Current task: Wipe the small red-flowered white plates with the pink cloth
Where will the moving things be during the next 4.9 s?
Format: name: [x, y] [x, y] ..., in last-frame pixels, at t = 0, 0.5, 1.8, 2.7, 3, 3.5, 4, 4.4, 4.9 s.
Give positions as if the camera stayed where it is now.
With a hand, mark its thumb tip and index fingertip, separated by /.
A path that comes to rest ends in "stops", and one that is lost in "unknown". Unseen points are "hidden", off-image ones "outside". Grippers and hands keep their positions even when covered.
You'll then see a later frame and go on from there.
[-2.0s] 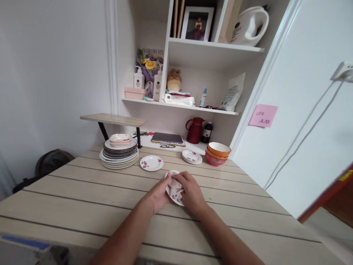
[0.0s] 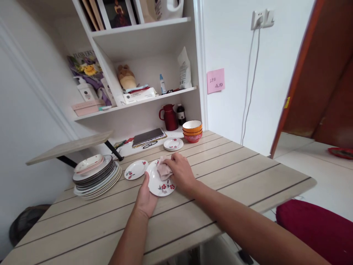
small white plate with red flowers: [162, 178] [164, 180] [165, 180] [163, 178] [163, 176] [165, 181] [171, 187] stops
pink cloth: [164, 169] [163, 168] [164, 171] [165, 176] [161, 185] [164, 177] [166, 173] [164, 176] [167, 175]
left hand: [150, 171]/[157, 164] [154, 172]/[163, 166] [156, 172]/[163, 168] [153, 172]/[161, 167] [154, 172]/[164, 169] [158, 173]/[165, 169] [164, 176]/[169, 172] stops
right hand: [170, 172]/[163, 164] [170, 173]/[165, 168] [172, 175]/[165, 170] [173, 178]/[167, 172] [166, 185]/[160, 179] [173, 179]/[166, 174] [174, 175]/[167, 170] [171, 179]/[164, 174] [175, 176]/[168, 171]

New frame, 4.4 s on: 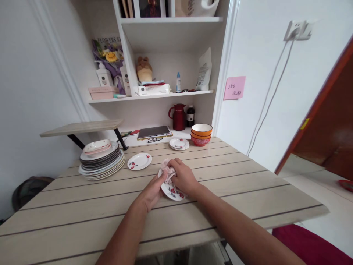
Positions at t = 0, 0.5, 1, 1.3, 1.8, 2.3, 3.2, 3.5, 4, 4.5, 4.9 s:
small white plate with red flowers: [173, 185] [174, 185] [170, 182] [169, 176] [168, 179] [166, 172] [167, 177] stops
pink cloth: [168, 172] [170, 172] [166, 175] [171, 174] [165, 173] [161, 182] [165, 179] [169, 177] [167, 180] [167, 169] [164, 176]
left hand: [169, 172]/[174, 169] [170, 173]/[175, 170] [164, 168]/[171, 167] [162, 167]/[168, 163] [160, 166]/[170, 165] [157, 166]/[167, 166] [163, 167]/[168, 164] [164, 168]/[163, 162] [162, 168]/[163, 163] [165, 169]/[167, 163] [164, 170]/[165, 165]
right hand: [174, 176]/[168, 170] [178, 174]/[172, 168] [171, 178]/[163, 170] [177, 174]/[171, 168] [172, 175]/[165, 168] [168, 183]/[162, 177] [170, 177]/[163, 172] [176, 175]/[171, 170] [172, 177]/[168, 174] [176, 171]/[170, 166] [168, 178]/[162, 173]

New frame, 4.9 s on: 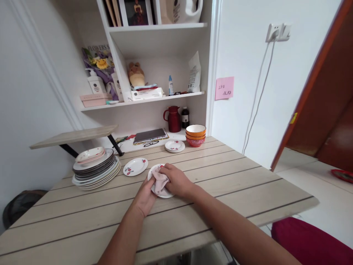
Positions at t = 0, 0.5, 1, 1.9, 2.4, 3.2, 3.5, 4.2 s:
small white plate with red flowers: [162, 181] [162, 181] [163, 182] [165, 184] [167, 186] [169, 187] stops
pink cloth: [160, 180] [166, 184] [166, 179] [165, 182] [166, 179] [165, 179] [164, 179] [162, 176]
left hand: [159, 174]/[161, 169] [159, 173]/[161, 168] [159, 173]/[162, 168] [162, 173]/[163, 169] [165, 176]/[166, 170] [166, 176]/[167, 170] [166, 174]/[167, 171] [169, 181]/[167, 172]
right hand: [164, 182]/[157, 177] [171, 181]/[167, 178] [173, 177]/[167, 173] [169, 181]/[165, 177] [172, 179]/[168, 176] [168, 181]/[165, 177] [167, 181]/[164, 178] [166, 179]/[163, 175]

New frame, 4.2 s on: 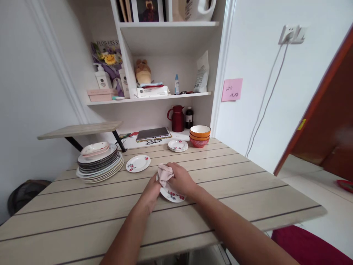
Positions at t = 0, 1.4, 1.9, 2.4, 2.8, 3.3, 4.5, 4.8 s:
small white plate with red flowers: [172, 188] [163, 175] [167, 172] [168, 173] [172, 171] [173, 169] [166, 172] [167, 175]
pink cloth: [165, 174] [160, 173] [162, 174] [164, 175] [162, 170] [171, 168] [178, 178] [170, 174]
left hand: [172, 179]/[170, 170] [155, 167]/[157, 163] unknown
right hand: [169, 177]/[166, 174] [173, 159]/[160, 164] [173, 164]/[167, 166] [173, 166]/[167, 167] [175, 165]/[168, 166] [178, 160]/[173, 162] [176, 159]/[165, 169] [174, 160]/[165, 166]

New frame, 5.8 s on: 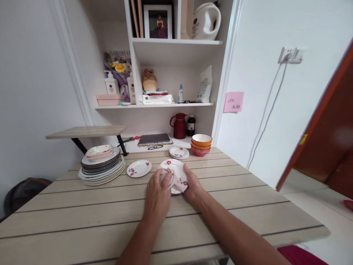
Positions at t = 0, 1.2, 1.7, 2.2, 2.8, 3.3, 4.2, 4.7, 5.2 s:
small white plate with red flowers: [173, 176] [168, 186] [165, 185] [170, 182] [169, 183] [169, 182] [168, 184] [170, 179] [171, 182]
pink cloth: [170, 179] [169, 182] [173, 186] [165, 179] [162, 178] [164, 180] [169, 185] [168, 184] [164, 177]
left hand: [166, 185]/[170, 172] [163, 185]/[167, 173] [172, 189]/[177, 179] [159, 186]/[161, 171] [158, 183]/[153, 170] [160, 186]/[160, 175] [171, 188]/[178, 182] [170, 189]/[176, 181] [161, 184]/[165, 174]
right hand: [183, 165]/[173, 168] [173, 169]/[166, 173] [174, 169]/[166, 176] [177, 168]/[169, 171] [176, 168]/[168, 172] [176, 168]/[168, 172] [174, 168]/[169, 175] [178, 167]/[170, 173] [177, 168]/[169, 171]

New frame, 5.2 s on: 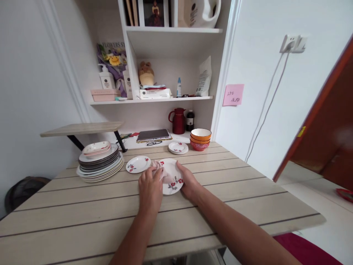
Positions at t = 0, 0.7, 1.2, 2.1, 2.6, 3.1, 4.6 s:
pink cloth: [162, 172] [164, 176] [171, 181] [164, 175] [165, 177] [168, 179] [163, 176]
left hand: [160, 179]/[163, 169] [159, 180]/[162, 171] [168, 185]/[173, 175] [161, 181]/[165, 172] [162, 181]/[165, 173] [165, 183]/[168, 172] [161, 182]/[162, 171]

